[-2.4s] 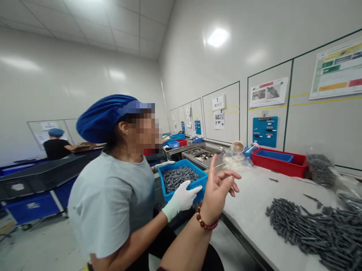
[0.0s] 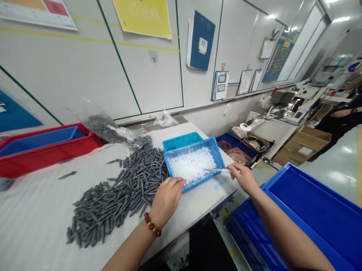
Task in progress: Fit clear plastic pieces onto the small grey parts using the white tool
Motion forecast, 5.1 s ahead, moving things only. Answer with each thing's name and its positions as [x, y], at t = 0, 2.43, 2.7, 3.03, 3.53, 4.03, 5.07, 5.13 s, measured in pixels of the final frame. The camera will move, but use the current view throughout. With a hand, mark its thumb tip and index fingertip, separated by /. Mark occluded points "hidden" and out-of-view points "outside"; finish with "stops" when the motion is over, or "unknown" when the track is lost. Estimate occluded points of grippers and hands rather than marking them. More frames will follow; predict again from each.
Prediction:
white tool with metal rod: [223, 170] hidden [213, 194] [242, 184] [244, 187] [244, 187] [235, 171] [233, 169]

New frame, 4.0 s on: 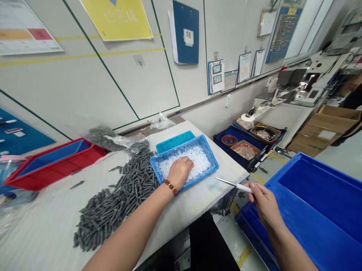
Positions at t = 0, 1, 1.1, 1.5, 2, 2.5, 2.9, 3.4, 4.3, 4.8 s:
white tool with metal rod: [239, 186] [227, 169] [224, 168] [214, 167] [212, 169] [207, 174] [196, 188] [194, 152] [188, 156] [176, 188]
right hand: [250, 182]/[244, 188] [238, 166]/[234, 172] [233, 164]/[230, 171] [222, 161]/[222, 169] [217, 163]/[221, 172] [214, 166]/[213, 174] [205, 178]/[205, 187] [201, 147]/[204, 158] [195, 150]/[195, 158] [184, 175]/[192, 186]

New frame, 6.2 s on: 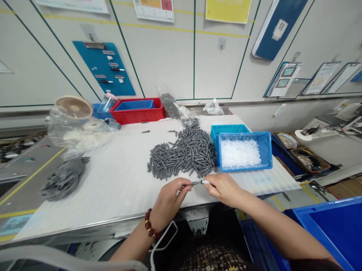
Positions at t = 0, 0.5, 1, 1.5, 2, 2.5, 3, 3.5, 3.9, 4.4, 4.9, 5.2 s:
white tool with metal rod: [210, 182] [207, 189] [204, 190] [204, 190] [209, 189] [223, 185] [237, 188] [237, 189] [226, 191] [226, 194] [224, 201] [224, 203]
handful of small grey parts: [191, 184] [193, 191] [191, 192] [189, 193] [191, 192] [196, 184] [201, 183] [213, 181] [212, 188] [211, 193] stops
left hand: [190, 186]/[191, 185] [194, 192]/[196, 193] [193, 193]/[197, 189] [192, 194]/[196, 193] [190, 194]/[193, 192] [198, 186]/[193, 186] [202, 186]/[204, 184] [213, 183]/[212, 184] [216, 192]/[214, 198] stops
right hand: [206, 184]/[208, 190] [202, 192]/[205, 193] [202, 194]/[203, 195] [198, 194]/[204, 194] [203, 191]/[209, 194] [217, 185]/[224, 193] [231, 188]/[239, 196] [231, 189]/[235, 196] [221, 189]/[214, 181] [220, 192]/[214, 186] [219, 194]/[218, 194] [220, 195]/[218, 194]

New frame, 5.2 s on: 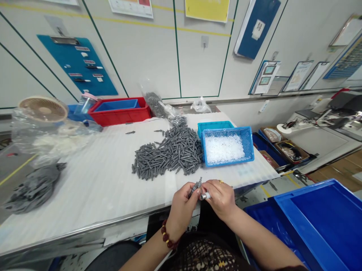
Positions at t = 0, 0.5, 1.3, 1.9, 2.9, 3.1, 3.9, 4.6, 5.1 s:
white tool with metal rod: [207, 196] [208, 195] [228, 170] [235, 139] [218, 164] [217, 166] [215, 169] [210, 175] [206, 189]
handful of small grey parts: [196, 187] [197, 186] [195, 185] [188, 179] [171, 162] [172, 168] [176, 173] [181, 178] [185, 196]
left hand: [199, 189]/[200, 194] [201, 189]/[200, 195] [199, 188]/[198, 192] [192, 180]/[192, 179] [178, 166]/[181, 161] [174, 174]/[182, 163] [178, 164]/[180, 166] [186, 176]/[188, 176] [188, 192]/[193, 194]
right hand: [203, 189]/[202, 189] [202, 188]/[203, 192] [224, 165]/[220, 168] [235, 142]/[233, 141] [216, 165]/[215, 170] [216, 168]/[214, 172] [214, 170]/[213, 175] [208, 178]/[212, 183] [206, 192]/[207, 196]

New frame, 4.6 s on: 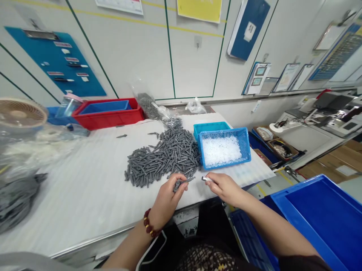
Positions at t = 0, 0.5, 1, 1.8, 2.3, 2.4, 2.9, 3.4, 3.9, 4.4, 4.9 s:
white tool with metal rod: [209, 179] [206, 194] [202, 198] [201, 196] [202, 197] [202, 197] [203, 185] [202, 185] [201, 193] [197, 200] [199, 199]
handful of small grey parts: [179, 184] [184, 203] [185, 205] [181, 205] [181, 205] [181, 205] [153, 184] [169, 184] [170, 204] [177, 208] [175, 209]
left hand: [184, 182]/[186, 181] [188, 199]/[192, 201] [190, 203]/[192, 204] [188, 200]/[193, 199] [188, 202]/[193, 200] [187, 202]/[192, 200] [168, 180]/[166, 184] [173, 181]/[176, 178] [182, 197]/[183, 196] [187, 203]/[189, 202] [187, 202]/[191, 200]
right hand: [207, 182]/[211, 187] [205, 197]/[207, 201] [198, 201]/[204, 200] [201, 200]/[202, 201] [196, 200]/[202, 200] [195, 201]/[202, 200] [201, 188]/[200, 190] [202, 187]/[200, 190] [202, 195]/[202, 200] [198, 203]/[198, 205] [198, 202]/[199, 203]

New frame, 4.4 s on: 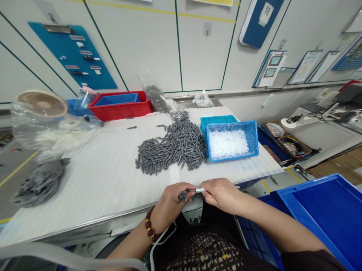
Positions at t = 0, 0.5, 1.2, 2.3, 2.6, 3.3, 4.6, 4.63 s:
white tool with metal rod: [203, 190] [204, 188] [205, 191] [206, 179] [207, 179] [203, 189] [204, 192] [204, 193]
handful of small grey parts: [183, 195] [182, 195] [181, 196] [177, 169] [176, 164] [180, 191] [182, 198] [182, 198]
left hand: [193, 191]/[195, 190] [193, 190]/[197, 189] [193, 192]/[196, 192] [183, 165]/[183, 165] [180, 166]/[181, 166] [190, 190]/[191, 192] [192, 194]/[195, 193] [192, 194]/[195, 194]
right hand: [204, 192]/[204, 194] [203, 191]/[205, 193] [204, 193]/[206, 196] [205, 180]/[202, 181] [208, 181]/[207, 185] [205, 193]/[203, 194] [204, 195]/[205, 198] [204, 195]/[205, 198]

